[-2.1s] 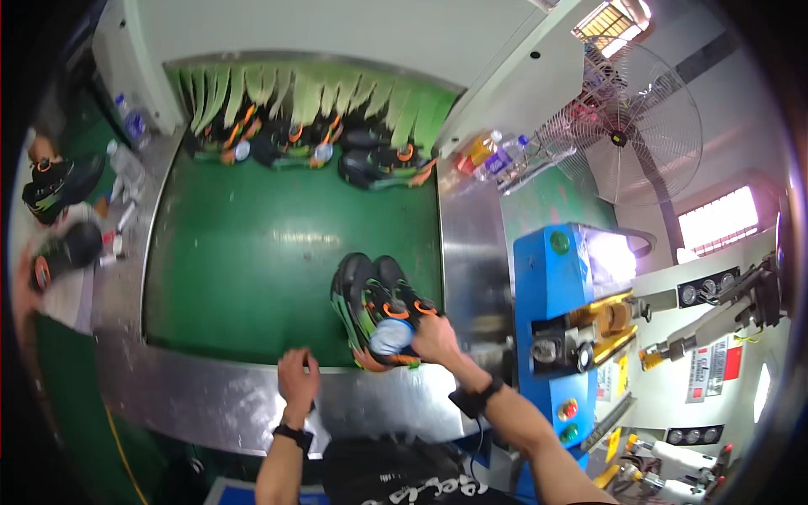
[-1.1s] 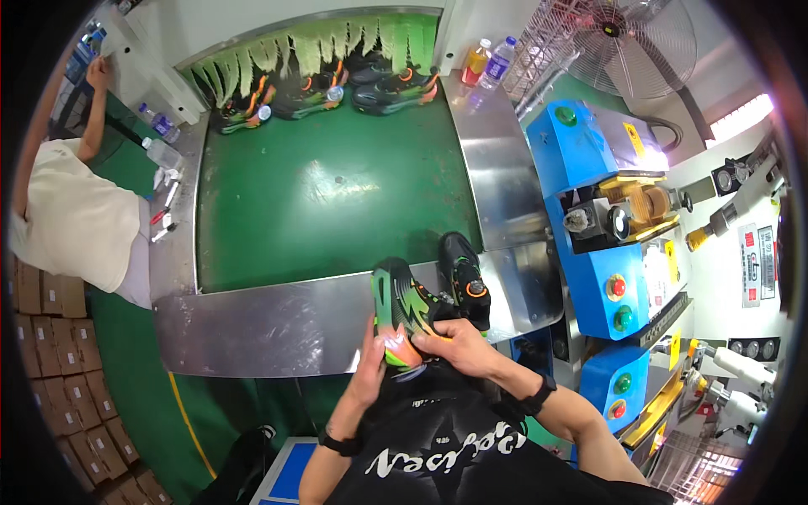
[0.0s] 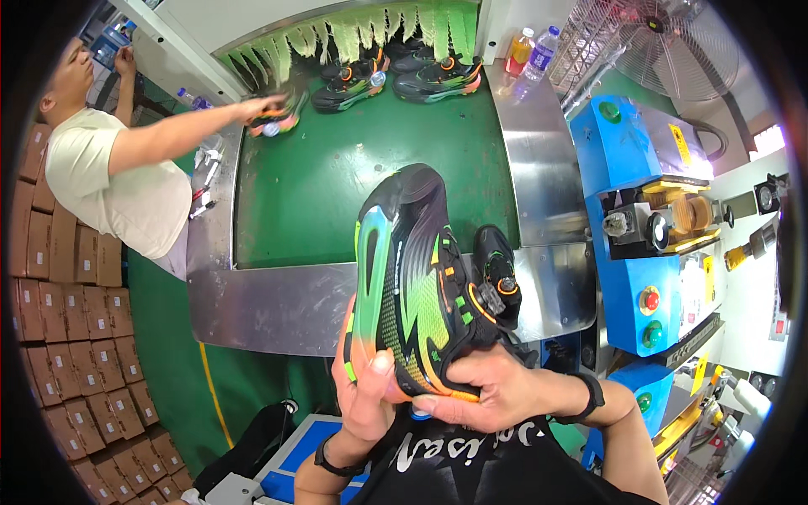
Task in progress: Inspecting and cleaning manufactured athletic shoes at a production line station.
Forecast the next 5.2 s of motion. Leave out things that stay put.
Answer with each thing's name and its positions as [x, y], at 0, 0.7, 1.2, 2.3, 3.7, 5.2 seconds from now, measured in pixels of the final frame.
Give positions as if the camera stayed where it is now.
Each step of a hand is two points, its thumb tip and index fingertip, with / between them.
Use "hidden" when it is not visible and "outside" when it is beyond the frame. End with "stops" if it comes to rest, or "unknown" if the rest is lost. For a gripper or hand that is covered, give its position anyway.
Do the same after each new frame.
black, green and orange sneaker with round hang tag: [414, 288] [419, 293] [423, 302] [418, 343] [394, 371] [430, 410]
left hand: [385, 357]/[367, 292] [392, 331]/[393, 280] [400, 332]/[389, 281] [400, 367]/[351, 286] [364, 398]/[335, 322] [339, 450]/[324, 351]
right hand: [425, 408]/[409, 387] [431, 416]/[425, 379] [427, 379]/[440, 370] [434, 379]/[418, 344] [418, 375]/[402, 388] [483, 421]/[474, 376]

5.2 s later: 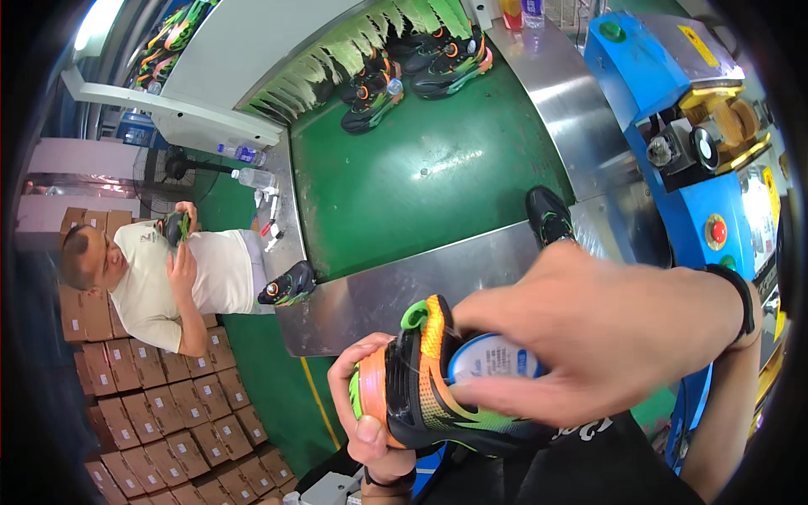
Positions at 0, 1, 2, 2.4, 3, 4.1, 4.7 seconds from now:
black, green and orange sneaker with round hang tag: [436, 385] [450, 337] [448, 313] [411, 267] [429, 258] [442, 234] [464, 247]
left hand: [362, 422]/[363, 342] [381, 403]/[378, 327] [384, 382]/[379, 320] [401, 360]/[407, 308] [402, 376]/[407, 317] [395, 354]/[407, 307] [401, 350]/[411, 303]
right hand: [481, 396]/[478, 351] [441, 375]/[426, 278] [456, 379]/[434, 296] [454, 357]/[442, 289] [451, 374]/[434, 295] [444, 343]/[436, 274] [492, 319]/[469, 230]

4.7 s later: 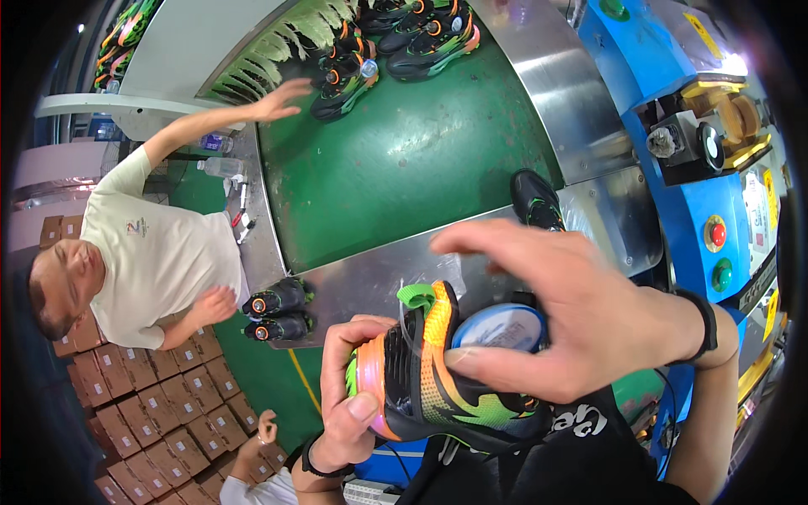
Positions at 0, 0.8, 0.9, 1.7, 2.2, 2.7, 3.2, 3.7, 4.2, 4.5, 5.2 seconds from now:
black, green and orange sneaker with round hang tag: [436, 376] [342, 409] [340, 410] [388, 361] [425, 262] [435, 249] stops
black, green and orange sneaker: [538, 205] [538, 205] [538, 205] [538, 205] [538, 205] [534, 213] [437, 342] [420, 350] [434, 353] [456, 367] [462, 359]
left hand: [373, 397]/[383, 326] [401, 402]/[400, 330] [401, 406]/[401, 330] [428, 390]/[400, 304] [454, 317]/[411, 295] [438, 323]/[425, 308] [408, 323]/[380, 275] [302, 314]/[345, 273] [432, 391]/[414, 337] [453, 396]/[449, 356] [449, 364]/[441, 321]
right hand: [473, 359]/[447, 256] [476, 422]/[482, 392] [476, 424]/[480, 395] [459, 388]/[480, 357] [446, 316]/[443, 302] [535, 256]/[560, 216] [520, 374]/[508, 334] [493, 332]/[455, 308] [482, 332]/[449, 308] [499, 357]/[460, 333] [471, 361]/[454, 310]

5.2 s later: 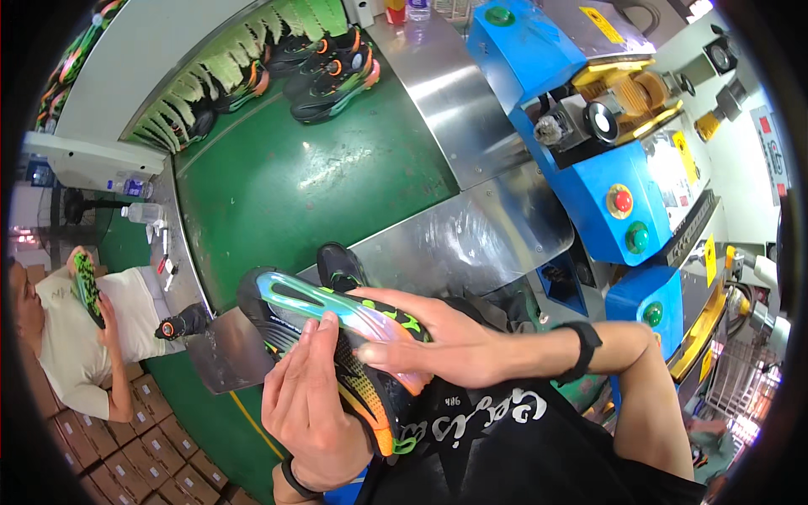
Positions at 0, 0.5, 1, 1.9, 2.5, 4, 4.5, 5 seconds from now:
black, green and orange sneaker: [347, 351] [370, 346] [345, 363] [401, 384] [361, 389] [150, 342] [29, 249] [426, 329]
left hand: [351, 366]/[330, 322] [361, 367]/[353, 300] [360, 359]/[332, 299] [383, 368]/[270, 282] [297, 346]/[263, 269] [331, 351]/[325, 346] [355, 368]/[324, 340] [413, 265]/[428, 232]
right hand: [365, 356]/[351, 315] [381, 357]/[366, 310] [374, 356]/[360, 305] [379, 381]/[322, 305] [335, 370]/[314, 319] [375, 335]/[335, 302] [375, 326]/[341, 297] [315, 290]/[315, 282]

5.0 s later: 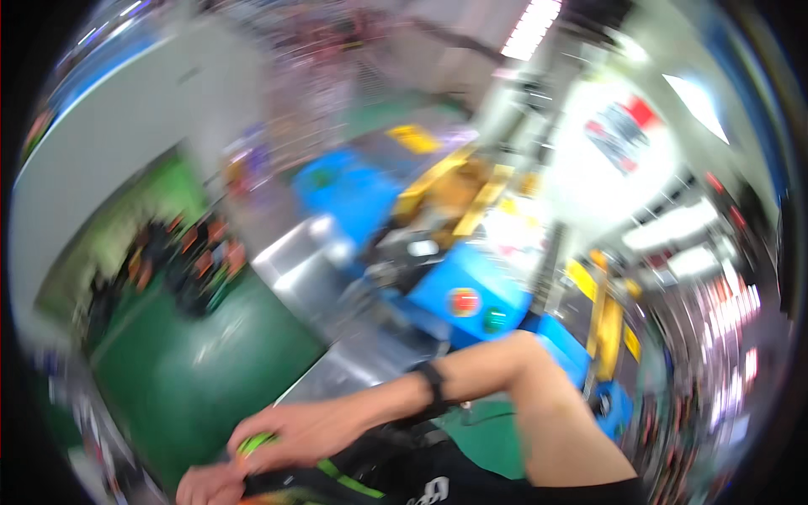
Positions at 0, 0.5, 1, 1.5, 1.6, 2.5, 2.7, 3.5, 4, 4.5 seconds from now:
black, green and orange sneaker: [297, 477] [314, 491] [332, 503] outside outside outside outside outside outside outside
left hand: [310, 433]/[309, 414] [324, 416]/[330, 385] [330, 446]/[344, 407] [298, 499]/[283, 458] outside/[289, 476] outside outside outside outside outside
right hand: [254, 460]/[251, 454] [330, 381]/[324, 392] [313, 414]/[300, 401] [322, 467]/[292, 449] [330, 480]/[297, 460] [254, 504]/[237, 494] outside/[234, 496] outside outside outside

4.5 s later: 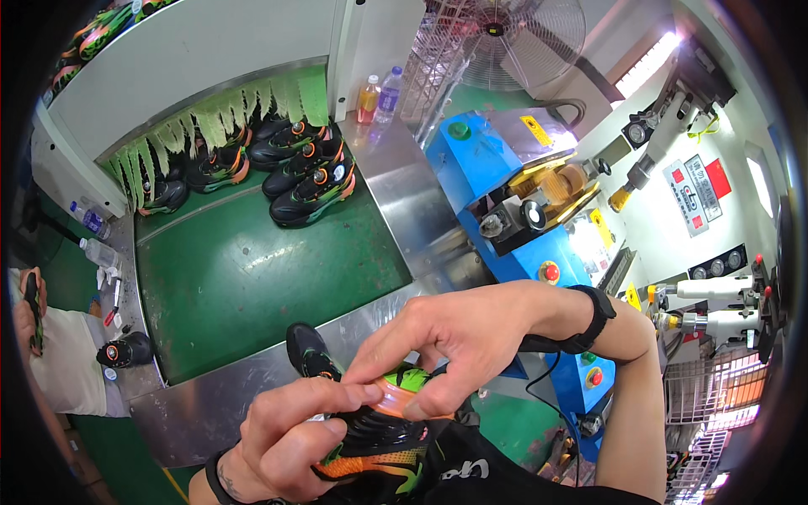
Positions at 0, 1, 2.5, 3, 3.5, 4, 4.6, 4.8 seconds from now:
black, green and orange sneaker with round hang tag: [312, 352] [312, 352] outside hidden hidden hidden hidden hidden
black, green and orange sneaker: [381, 432] [404, 298] [318, 503] outside hidden hidden hidden hidden
left hand: [397, 442]/[342, 425] [319, 401]/[298, 382] outside outside unknown
right hand: [403, 413]/[352, 407] [435, 319]/[434, 275] outside/[353, 468] outside unknown

